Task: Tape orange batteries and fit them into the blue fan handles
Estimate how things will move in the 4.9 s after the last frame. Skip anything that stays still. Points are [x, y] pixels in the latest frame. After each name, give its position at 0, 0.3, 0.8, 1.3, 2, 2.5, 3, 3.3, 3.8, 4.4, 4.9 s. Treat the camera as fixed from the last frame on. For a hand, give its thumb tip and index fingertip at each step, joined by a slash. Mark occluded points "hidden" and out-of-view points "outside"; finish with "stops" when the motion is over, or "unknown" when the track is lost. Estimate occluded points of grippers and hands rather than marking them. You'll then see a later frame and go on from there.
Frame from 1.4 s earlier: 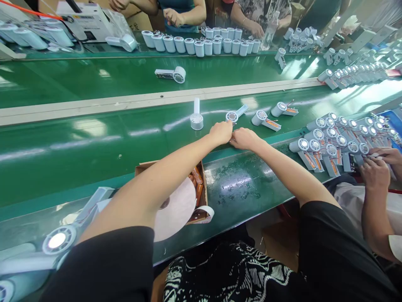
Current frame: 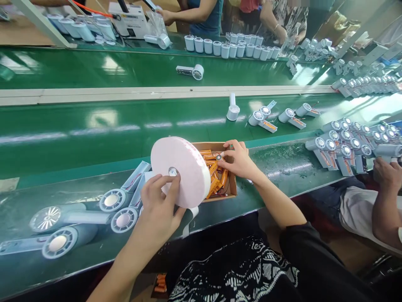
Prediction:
white foam tape roll: [180, 172] [180, 169] [179, 166] [194, 179] hidden hidden [191, 180] stops
orange battery: [219, 159] [229, 161] [234, 158] [314, 143] [300, 167] [301, 165] [300, 163] [303, 165] [254, 116] [248, 127] [250, 130]
light blue handheld fan: [268, 109] [268, 109] [268, 109] [268, 109] [268, 109] [300, 108] [276, 181] [280, 166] [236, 126] stops
light blue handheld fan: [233, 109] [233, 109] [233, 109] [233, 109] [274, 102] [280, 121] [273, 168] stops
left hand: [179, 200]/[182, 173] [181, 196]/[190, 169] [201, 193]/[199, 170] [206, 180]/[198, 167] [274, 114]/[267, 111] [275, 129]/[266, 125] [255, 185]/[258, 179] [255, 163]/[256, 165] [230, 130]/[230, 130] [236, 126]/[235, 126] [240, 120]/[243, 118]
right hand: [216, 161]/[222, 161] [222, 178]/[228, 162] [230, 170]/[233, 154] [317, 141]/[324, 133] [300, 167]/[303, 162] [304, 166]/[306, 160] [302, 164]/[306, 158] [305, 165]/[313, 160] [251, 121]/[253, 111] [246, 131]/[243, 123] [242, 135]/[239, 129]

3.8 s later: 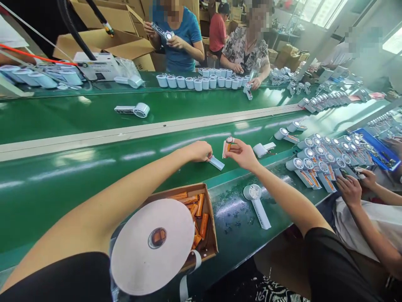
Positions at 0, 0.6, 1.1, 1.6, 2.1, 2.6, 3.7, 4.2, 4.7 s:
white foam tape roll: [153, 245] [153, 245] [153, 245] [153, 244] [154, 235] [87, 256] [141, 232] [137, 240] [132, 250]
orange battery: [228, 148] [225, 156] [228, 158] [231, 161] [255, 158] stops
orange battery: hidden hidden hidden hidden hidden hidden [195, 227] [214, 220] [298, 206]
light blue handheld fan: [211, 159] [215, 158] [216, 155] [222, 156] [260, 152] stops
left hand: [207, 161]/[208, 161] [213, 156]/[213, 156] [217, 149]/[220, 146] [156, 284]/[164, 248] [144, 285]/[152, 251] [122, 297]/[91, 283] [141, 281]/[145, 254] unknown
right hand: [224, 155]/[226, 143] [223, 162]/[220, 154] [221, 165]/[218, 158] [231, 165]/[228, 160] [215, 229]/[212, 219] [188, 245]/[186, 245] [191, 246]/[197, 241] [228, 211]/[224, 190] [298, 211]/[303, 200]

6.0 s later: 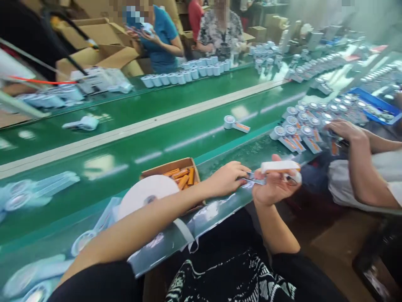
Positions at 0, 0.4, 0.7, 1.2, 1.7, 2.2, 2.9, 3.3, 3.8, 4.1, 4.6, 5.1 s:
white foam tape roll: [148, 201] [148, 201] [148, 201] [148, 201] [148, 201] [146, 199] [88, 202] [117, 199] [129, 193] [157, 198] [162, 195] [162, 195]
orange battery: [280, 169] [255, 163] [242, 167] [236, 175] [221, 155] [207, 137] [194, 142] stops
orange battery: hidden hidden hidden hidden hidden hidden hidden [134, 191] [143, 184] [181, 157] [238, 158] [203, 138]
light blue handheld fan: [250, 178] [226, 169] [226, 171] [225, 171] [222, 170] [200, 133] [181, 140] stops
light blue handheld fan: hidden hidden hidden hidden [7, 203] [7, 203] [7, 203] [7, 203] [7, 203] [7, 203] [92, 164] [161, 146]
left hand: [246, 181]/[250, 180] [222, 166]/[225, 169] [218, 167]/[224, 169] [222, 165]/[225, 168] [221, 166]/[225, 161] [159, 224]/[154, 198] [123, 227]/[76, 213] [135, 221]/[123, 204] [158, 215]/[144, 198] [186, 210]/[162, 193] [113, 168]/[110, 166] [168, 151]/[173, 155]
right hand: [283, 171]/[295, 166] [253, 165]/[265, 154] [242, 172]/[243, 161] [237, 176]/[235, 171] [231, 176]/[228, 171] [204, 141]/[206, 132] [180, 187]/[176, 189] [162, 194]/[168, 180] [165, 189]/[168, 174] [191, 156]/[198, 145] [240, 163]/[253, 150] [210, 142]/[217, 132]

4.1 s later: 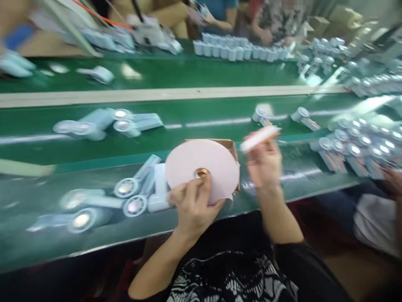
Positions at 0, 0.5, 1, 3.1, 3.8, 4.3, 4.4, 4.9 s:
white foam tape roll: [202, 171] [202, 169] [202, 169] [160, 162] [186, 161] [193, 162] [193, 161] [193, 166]
orange battery: [259, 139] [302, 158] [265, 128] [263, 123] stops
orange battery: hidden hidden hidden [216, 171] [254, 151] [241, 156] [235, 156] [252, 155]
light blue handheld fan: [133, 126] [145, 118] [213, 122] [257, 117] stops
left hand: [223, 191]/[210, 168] [155, 128]/[151, 125] [206, 126]/[208, 132] [179, 188]/[167, 168] [191, 183]/[190, 169] [194, 181]/[204, 166] [193, 181]/[204, 165] [210, 192]/[207, 172]
right hand: [257, 140]/[261, 130] [293, 163]/[311, 153] [264, 131]/[270, 122] [211, 184]/[216, 179] [240, 163]/[256, 147] [233, 156]/[242, 160] [231, 158]/[237, 158] [241, 156]/[247, 141]

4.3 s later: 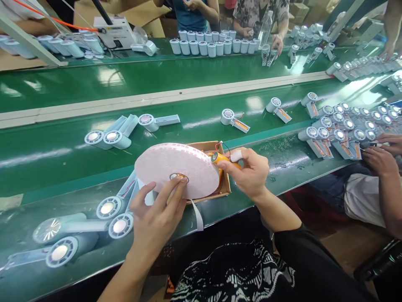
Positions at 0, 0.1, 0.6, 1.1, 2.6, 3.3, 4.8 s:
white foam tape roll: [177, 171] [177, 170] [179, 175] [193, 178] [193, 178] [191, 177] [166, 175]
orange battery: [225, 161] [219, 161] [237, 158] [270, 147] [206, 117] [206, 118] [218, 116]
light blue handheld fan: [155, 122] [155, 122] [155, 122] [155, 122] [197, 118] [197, 116] [210, 113]
left hand: [180, 191]/[187, 176] [179, 191]/[187, 175] [200, 200]/[192, 181] [187, 157]/[189, 151] [197, 114]/[197, 113] [189, 205]/[194, 179] [171, 199]/[167, 179]
right hand: [216, 162]/[228, 164] [214, 164]/[223, 163] [225, 160]/[232, 143] [262, 150]/[277, 134] [208, 120]/[207, 119] [204, 122]/[204, 121] [206, 168]/[206, 150]

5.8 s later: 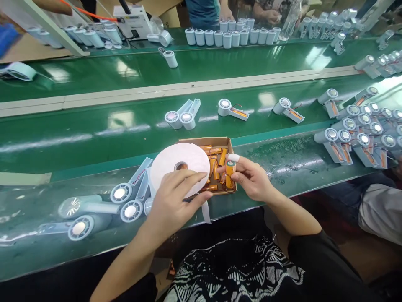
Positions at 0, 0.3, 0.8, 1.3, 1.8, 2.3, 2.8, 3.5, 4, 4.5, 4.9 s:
white foam tape roll: [180, 170] [185, 168] [185, 168] [185, 168] [185, 168] [185, 168] [186, 178] [201, 179] [220, 180] [184, 179] [187, 181]
orange battery: [231, 174] [227, 187] [229, 210] [231, 207] [233, 207] [236, 188] [243, 173] [242, 177] [276, 165] [288, 157] [271, 158]
left hand: [207, 193]/[207, 177] [211, 185]/[211, 193] [208, 198]/[194, 210] [232, 202]/[213, 214] [221, 204]/[225, 209] [209, 201]/[212, 183] [182, 203]/[193, 180] [185, 197]/[210, 189] [227, 209]/[234, 191] [198, 163]/[198, 148] [238, 113]/[227, 108]
right hand: [230, 176]/[220, 158] [225, 191]/[213, 175] [228, 221]/[220, 217] [230, 216]/[227, 209] [226, 221]/[225, 203] [231, 195]/[227, 188] [236, 172]/[236, 163] [240, 184]/[233, 166] [267, 168]/[287, 148] [282, 161]/[295, 152] [267, 162]/[278, 154]

